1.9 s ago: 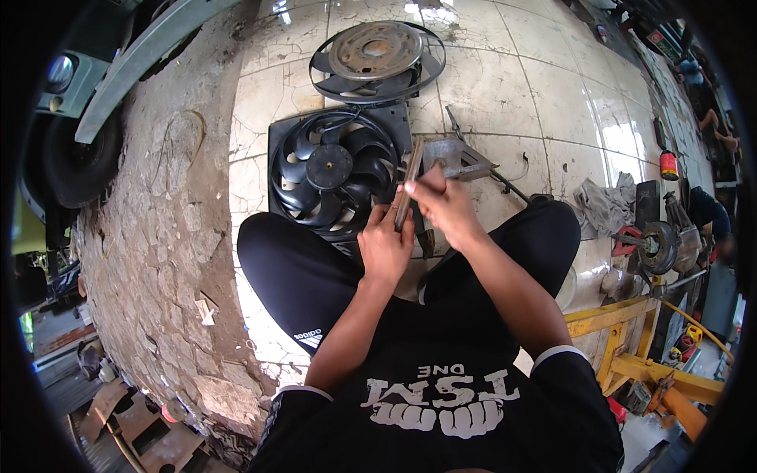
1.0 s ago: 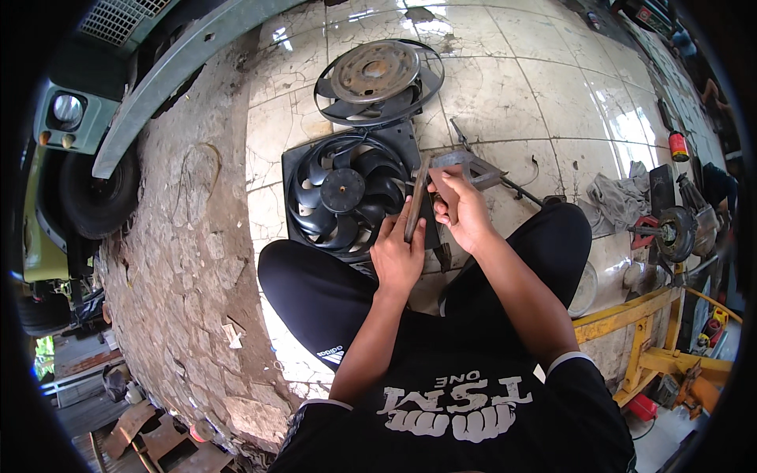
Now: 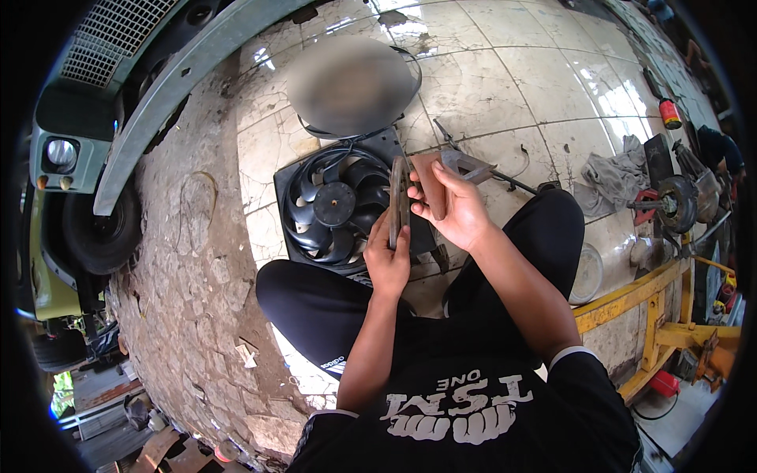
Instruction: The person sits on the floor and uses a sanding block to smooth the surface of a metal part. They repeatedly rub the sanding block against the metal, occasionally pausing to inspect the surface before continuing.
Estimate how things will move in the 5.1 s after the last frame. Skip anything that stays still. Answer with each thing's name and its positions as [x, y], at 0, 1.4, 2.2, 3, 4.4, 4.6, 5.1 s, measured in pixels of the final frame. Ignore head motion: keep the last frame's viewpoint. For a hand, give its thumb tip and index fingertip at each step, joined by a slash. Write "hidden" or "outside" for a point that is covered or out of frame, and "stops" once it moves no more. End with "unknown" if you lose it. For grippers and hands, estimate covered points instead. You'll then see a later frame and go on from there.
round metal disc: [397, 202] [403, 202] [406, 205] [411, 210] [414, 213] [416, 213] [422, 210]
reddish-brown folded sandpaper: [431, 183] [441, 176] [429, 179] [422, 177] [420, 182] [423, 181] [449, 150]
left hand: [404, 228]/[396, 210] [410, 229]/[400, 207] [416, 228]/[405, 207] [423, 241]/[418, 210] stops
right hand: [438, 163]/[417, 161] [441, 164]/[431, 157] [429, 174]/[420, 172] [419, 179]/[431, 191] [413, 192]/[431, 201] [416, 194]/[434, 200] [452, 143]/[452, 158]

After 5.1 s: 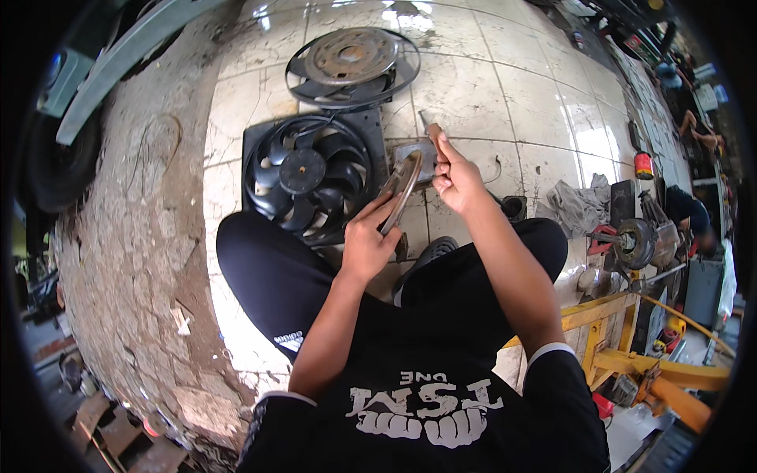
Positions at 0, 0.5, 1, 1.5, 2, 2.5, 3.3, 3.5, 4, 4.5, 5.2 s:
round metal disc: [400, 193] [379, 177] [386, 183] [385, 183] [387, 179] [396, 184] [397, 185] [396, 181] [398, 181] [397, 184] [387, 184]
reddish-brown folded sandpaper: [438, 142] [477, 170] [507, 152] [495, 148] [486, 145] [494, 145] [498, 148] [488, 144] [484, 144] [420, 157] [404, 156]
left hand: [392, 228]/[397, 196] [359, 210]/[360, 173] [367, 218]/[370, 188] [367, 215]/[366, 191] [374, 213]/[372, 189] [380, 220]/[378, 191] [385, 217]/[380, 186] [386, 215]/[381, 184] [389, 213]/[383, 183] [393, 205]/[388, 179] [376, 209]/[377, 180]
right hand: [443, 136]/[437, 150] [496, 166]/[460, 148] [521, 147]/[503, 141] [511, 144]/[496, 127] [507, 150]/[483, 126] [509, 151]/[490, 144] [505, 152]/[495, 144] [500, 147]/[484, 139] [492, 149]/[482, 143] [419, 170]/[420, 160] [403, 178]/[396, 163]

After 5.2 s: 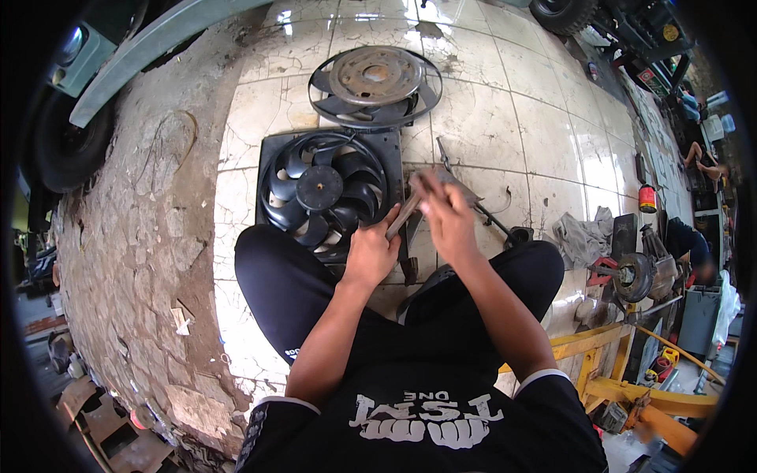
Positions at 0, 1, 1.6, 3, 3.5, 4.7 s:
reddish-brown folded sandpaper: [426, 186] [411, 212] [426, 182] [424, 197] [448, 172] [447, 185]
left hand: [393, 234]/[396, 206] [403, 233]/[405, 210] [400, 230]/[399, 209] [397, 231]/[398, 213] [404, 233]/[402, 214] [411, 227]/[406, 213]
right hand: [423, 208]/[418, 192] [421, 218]/[410, 199] [423, 208]/[413, 193] [428, 200]/[425, 198] [444, 186]/[442, 180] [439, 185]/[437, 180]

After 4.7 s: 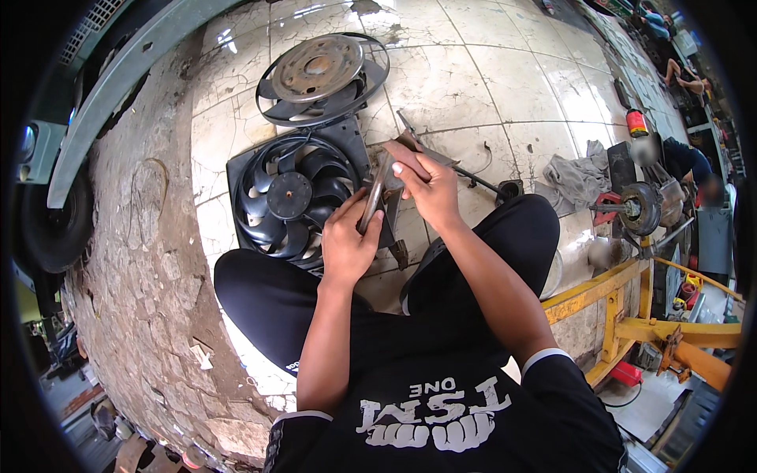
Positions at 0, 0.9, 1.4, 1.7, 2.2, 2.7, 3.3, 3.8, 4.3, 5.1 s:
reddish-brown folded sandpaper: [407, 160] [385, 190] [405, 160] [418, 160] [378, 187] [374, 203] [381, 173] [376, 185] [378, 197] [382, 198]
right hand: [398, 162]/[396, 157] [386, 198]/[383, 193] [402, 170]/[403, 173] [416, 162]/[406, 164] [386, 189]/[376, 177] [385, 196]/[366, 183] [387, 189]/[376, 179] [384, 197]/[370, 188] [383, 193]/[371, 183] [388, 191]/[376, 179]

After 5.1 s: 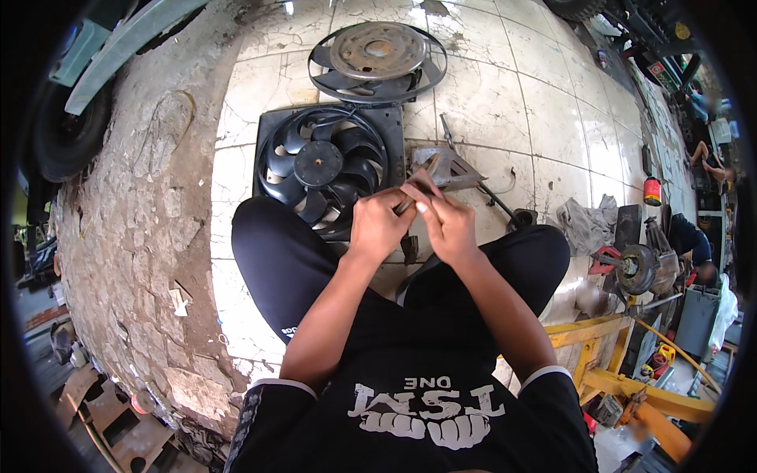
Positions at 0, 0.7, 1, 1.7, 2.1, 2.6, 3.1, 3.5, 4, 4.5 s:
round metal disc: [416, 187] [414, 183] [416, 198] [398, 190] [405, 190] [412, 185] [420, 188] stops
reddish-brown folded sandpaper: [420, 188] [433, 152] [440, 157] [438, 142] [448, 148] [462, 149] [473, 165] [449, 169] [487, 156] [459, 164]
left hand: [414, 204]/[411, 192] [413, 201]/[411, 183] [413, 229]/[413, 197] [378, 229]/[383, 198] [377, 226]/[390, 192] [388, 215]/[401, 182] [398, 217]/[404, 192] [404, 212]/[405, 190] [416, 217]/[412, 187] [414, 211]/[411, 185]
right hand: [428, 182]/[419, 168] [431, 164]/[426, 154] [439, 165]/[438, 169] [419, 141]/[433, 134] [430, 148]/[431, 144] [461, 153]/[456, 143] [473, 177]/[461, 175] [442, 177]/[443, 172] [480, 172]/[475, 158] [451, 171]/[452, 166]

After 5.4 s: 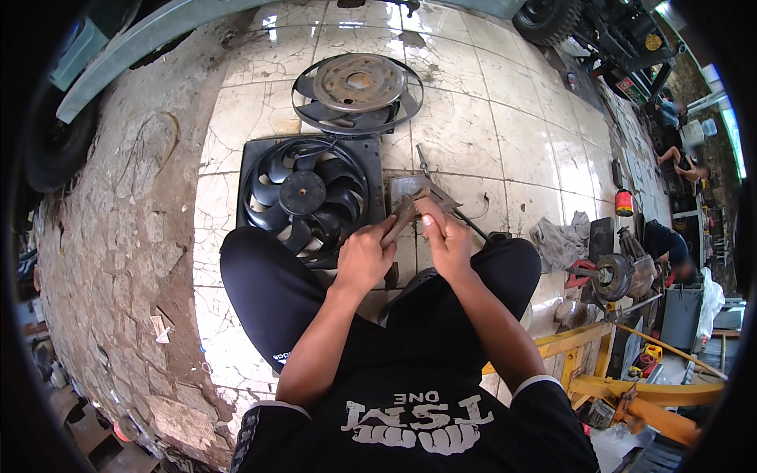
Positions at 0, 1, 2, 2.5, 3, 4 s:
reddish-brown folded sandpaper: [431, 210] [475, 195] [477, 195] [475, 192] [470, 198] [436, 205]
left hand: [393, 241]/[392, 216] [404, 234]/[392, 217] stops
right hand: [428, 211]/[425, 204] [493, 191]/[476, 182] [485, 190]/[468, 175] [480, 191]/[469, 181] [455, 195]/[451, 196] [417, 203]/[415, 206]

